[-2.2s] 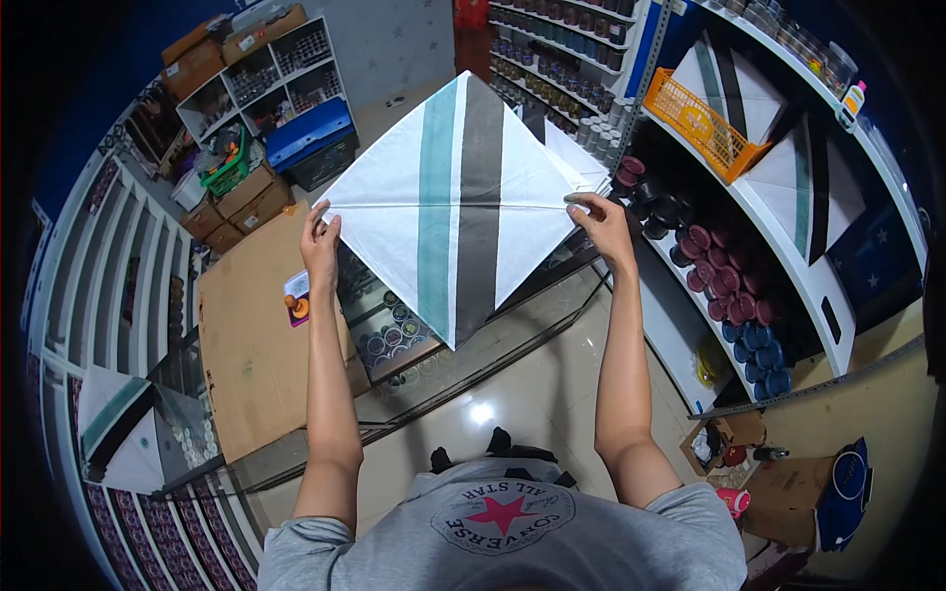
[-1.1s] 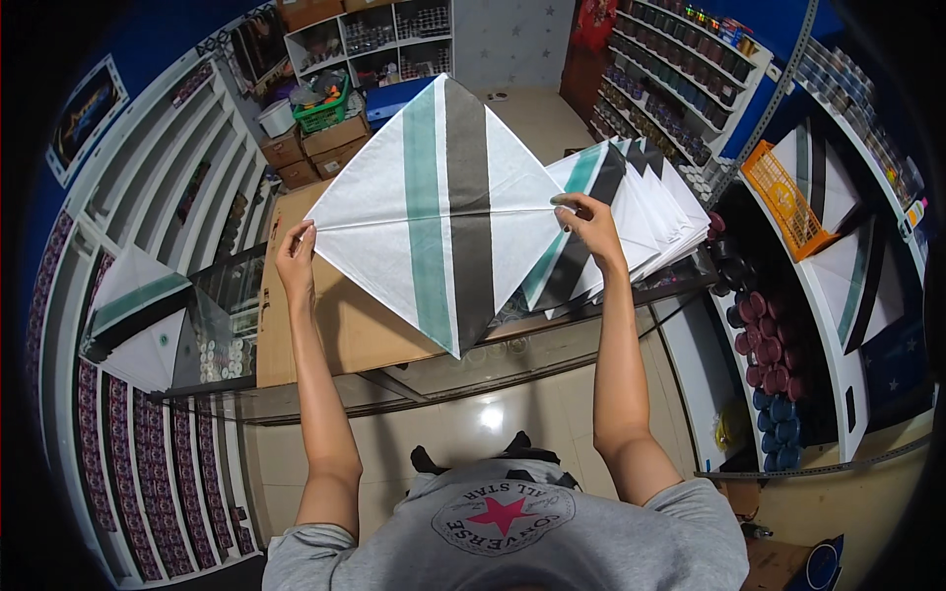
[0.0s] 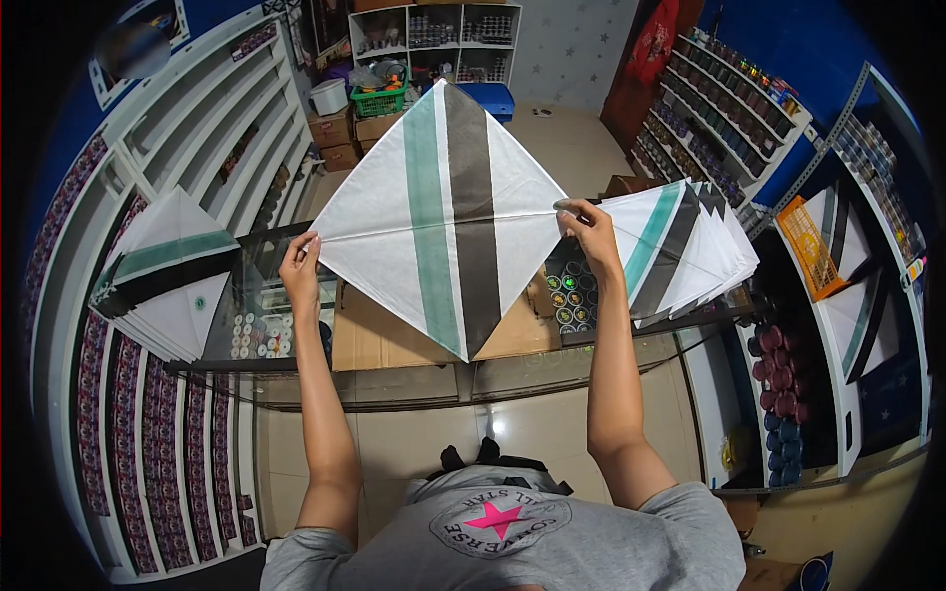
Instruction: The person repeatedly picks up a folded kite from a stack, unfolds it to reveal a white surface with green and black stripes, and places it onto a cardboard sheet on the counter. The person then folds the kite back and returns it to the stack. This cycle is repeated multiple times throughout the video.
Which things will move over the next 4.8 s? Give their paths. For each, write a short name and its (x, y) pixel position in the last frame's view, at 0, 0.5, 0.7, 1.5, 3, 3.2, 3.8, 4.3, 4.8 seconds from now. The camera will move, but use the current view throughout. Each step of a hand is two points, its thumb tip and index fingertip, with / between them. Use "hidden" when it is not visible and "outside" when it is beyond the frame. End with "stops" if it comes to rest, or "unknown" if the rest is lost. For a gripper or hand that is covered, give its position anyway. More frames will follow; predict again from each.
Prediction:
white kite with green and black stripes: (448, 222) (440, 216) (432, 212) (406, 190) (382, 205) (379, 208) (388, 268) (392, 260) (400, 261)
left hand: (318, 238)/(317, 233) (310, 234)/(309, 230) (304, 231)/(302, 226) (295, 247)/(293, 240) (310, 193)/(311, 185) (306, 202)/(306, 193) (299, 252)/(299, 245) (307, 267)/(308, 263) (317, 275)/(315, 267)
right hand: (560, 218)/(556, 209) (553, 207)/(549, 199) (545, 204)/(542, 195) (493, 212)/(491, 199) (471, 229)/(469, 215) (479, 240)/(477, 224) (482, 260)/(477, 248) (468, 232)/(460, 224) (475, 227)/(468, 220)

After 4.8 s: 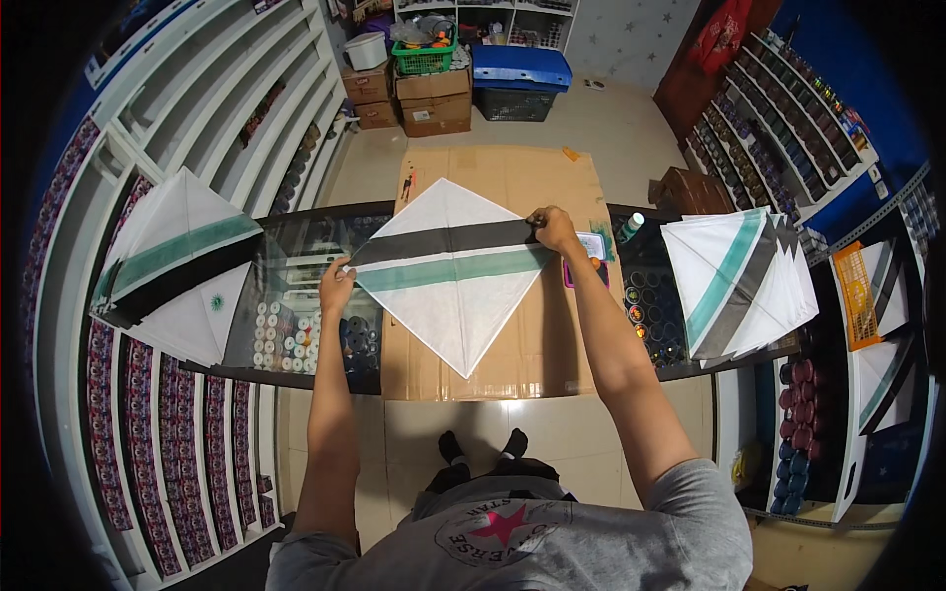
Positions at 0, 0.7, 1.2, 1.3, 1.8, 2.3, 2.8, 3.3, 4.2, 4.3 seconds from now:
stamp with orange wooden handle: (596, 264) (579, 269) (572, 267) (571, 268) (555, 269) (476, 305) (478, 305) (538, 269) hidden hidden
left hand: (351, 270)/(348, 260) (417, 274)/(409, 257) (417, 275)/(410, 259) (417, 277)/(410, 261) (417, 273)/(410, 256) (419, 274)/(412, 258) (419, 278)/(412, 261) (416, 275)/(411, 258) (390, 261)/(383, 247) (381, 259)/(373, 245)
right hand: (541, 227)/(533, 218) (580, 264)/(585, 258) (572, 266)/(577, 252) (572, 268)/(576, 253) (551, 267)/(559, 256) (481, 303)/(481, 287) (478, 309)/(480, 294) (540, 265)/(545, 258) (546, 247)/(551, 218) (538, 248)/(541, 221)

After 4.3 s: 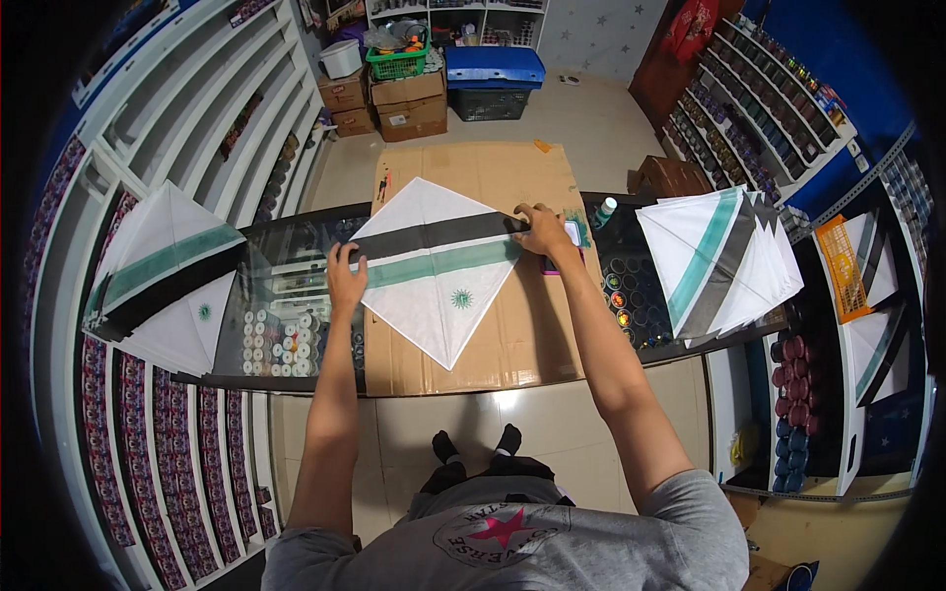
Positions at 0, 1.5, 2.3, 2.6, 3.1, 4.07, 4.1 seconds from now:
white kite with green and black stripes: (432, 254) (429, 178) (439, 182) (446, 186) (452, 202) (231, 322) (228, 323)
left hand: (364, 259)/(356, 246) (305, 201)/(305, 186) (309, 209)/(308, 194) (311, 208)/(312, 193) (296, 208)/(299, 197) (139, 293)/(138, 283) (137, 295)/(136, 285)
right hand: (516, 240)/(518, 213) (551, 158)/(557, 136) (542, 156)/(550, 134) (483, 112)/(485, 84) (478, 80)/(477, 61) (305, 198)/(297, 182) (301, 200)/(292, 184)

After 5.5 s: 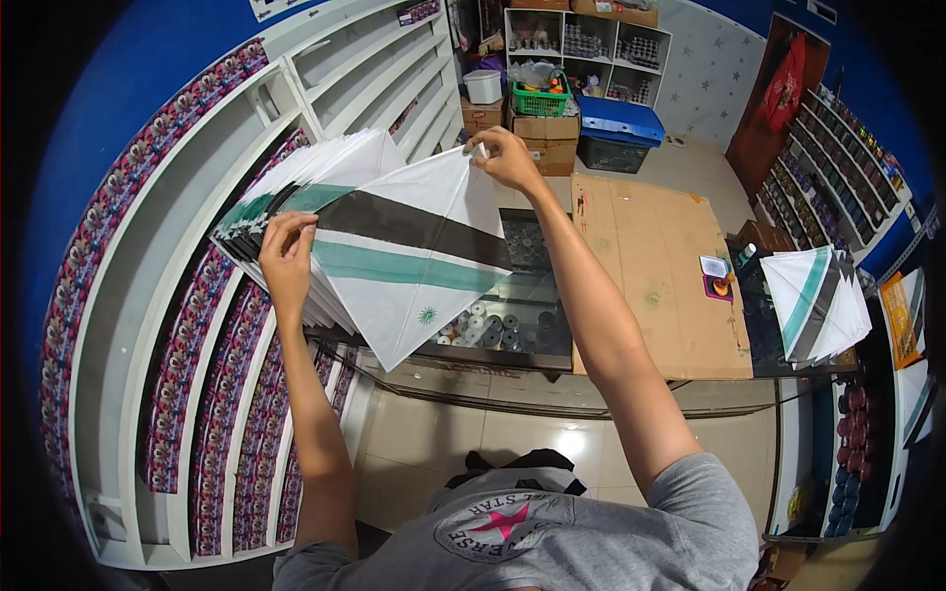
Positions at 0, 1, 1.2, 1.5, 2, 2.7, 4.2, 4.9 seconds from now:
white kite with green and black stripes: (414, 251) (368, 230) (364, 231) stops
left hand: (308, 227)/(311, 219) (295, 229)/(299, 223) (294, 231)/(296, 225) (293, 232)/(294, 225) (320, 222)/(320, 208) (511, 272)/(516, 260) (574, 467)/(573, 468) (604, 459)/(602, 459)
right hand: (470, 164)/(466, 149) (402, 145)/(393, 140) (397, 146)/(390, 141) (393, 149)/(387, 140) (431, 155)/(430, 138) (591, 271)/(593, 253) (645, 485)/(645, 487) (668, 480)/(665, 482)

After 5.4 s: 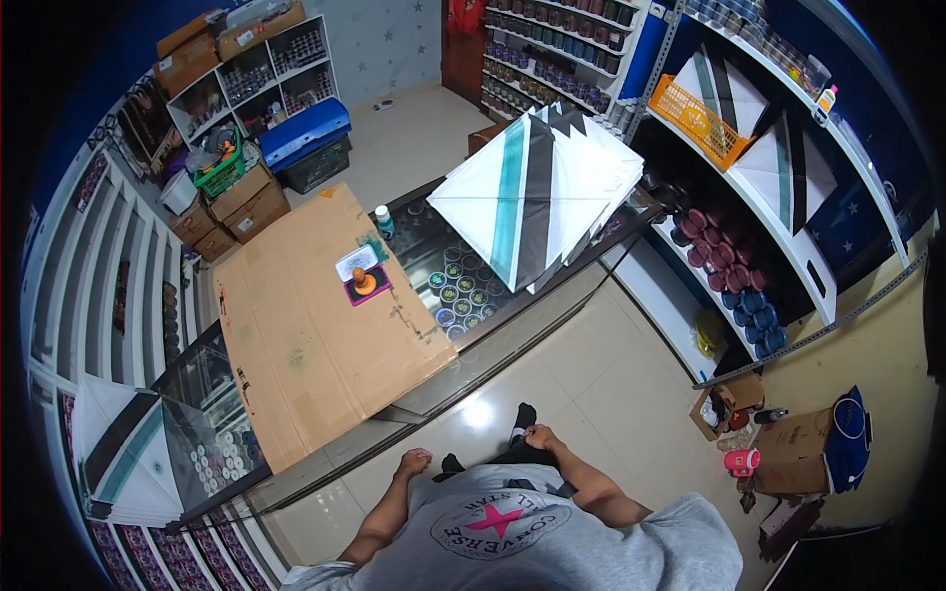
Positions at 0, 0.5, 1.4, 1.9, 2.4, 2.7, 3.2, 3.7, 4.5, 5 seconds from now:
white kite with green and black stripes: (522, 198) (522, 198) (522, 198) (522, 198) (522, 198) (515, 200) (514, 203) (512, 200) (532, 186) (547, 186)
left hand: (431, 457)/(432, 457) (476, 420)/(477, 421) (544, 247)/(544, 233) (531, 198)/(532, 176) (492, 218)/(489, 201) (486, 247)/(484, 230) (486, 254)/(485, 235) (488, 253)/(484, 234) (445, 190)/(438, 179) (436, 178)/(429, 172)
right hand: (518, 437)/(521, 434) (556, 405)/(557, 405) (587, 246)/(589, 234) (593, 192)/(597, 171) (594, 202)/(598, 185) (590, 211)/(594, 194) (591, 204)/(596, 190) (580, 199)/(577, 190) (621, 197)/(618, 186) (631, 200)/(628, 190)

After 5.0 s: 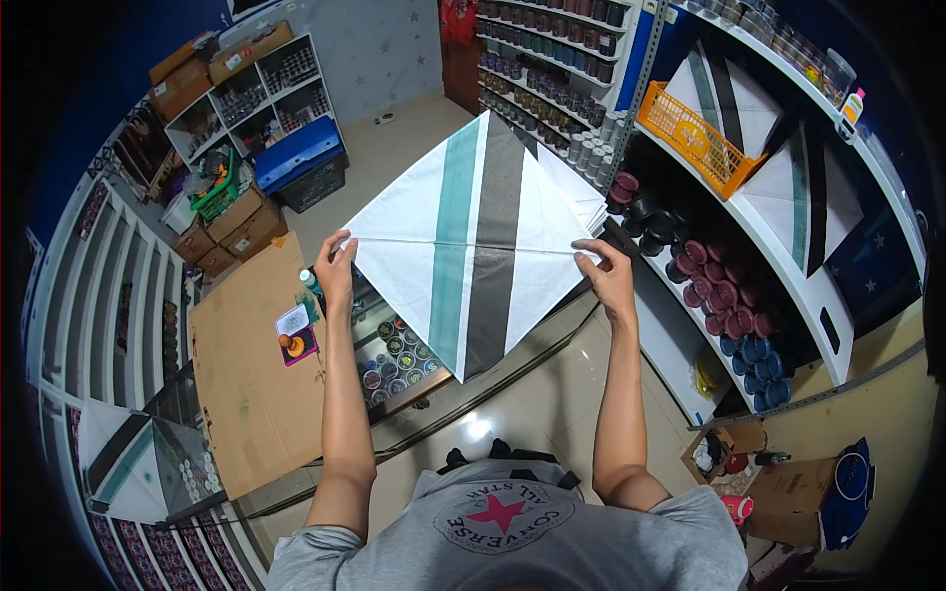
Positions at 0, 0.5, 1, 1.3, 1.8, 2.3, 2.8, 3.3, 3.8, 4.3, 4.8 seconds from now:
white kite with green and black stripes: (471, 245) (437, 245) (329, 280) (276, 305) (237, 337) (225, 336) (198, 348) (179, 347) (166, 332) (168, 324) (174, 331)
left hand: (353, 241)/(347, 234) (309, 271)/(305, 266) (232, 336)/(229, 331) (204, 369)/(201, 364) (184, 400)/(181, 393) (181, 411)/(178, 406) (165, 415)/(162, 411) (144, 404)/(142, 400) (144, 404)/(142, 401) (157, 409)/(154, 405) (155, 402)/(154, 394)
right hand: (576, 259)/(574, 247) (547, 234)/(545, 222) (446, 233)/(443, 223) (385, 245)/(381, 235) (327, 271)/(324, 261) (300, 262)/(297, 253) (260, 270)/(258, 260) (242, 283)/(240, 273) (228, 290)/(225, 280) (231, 307)/(225, 297) (244, 306)/(236, 296)

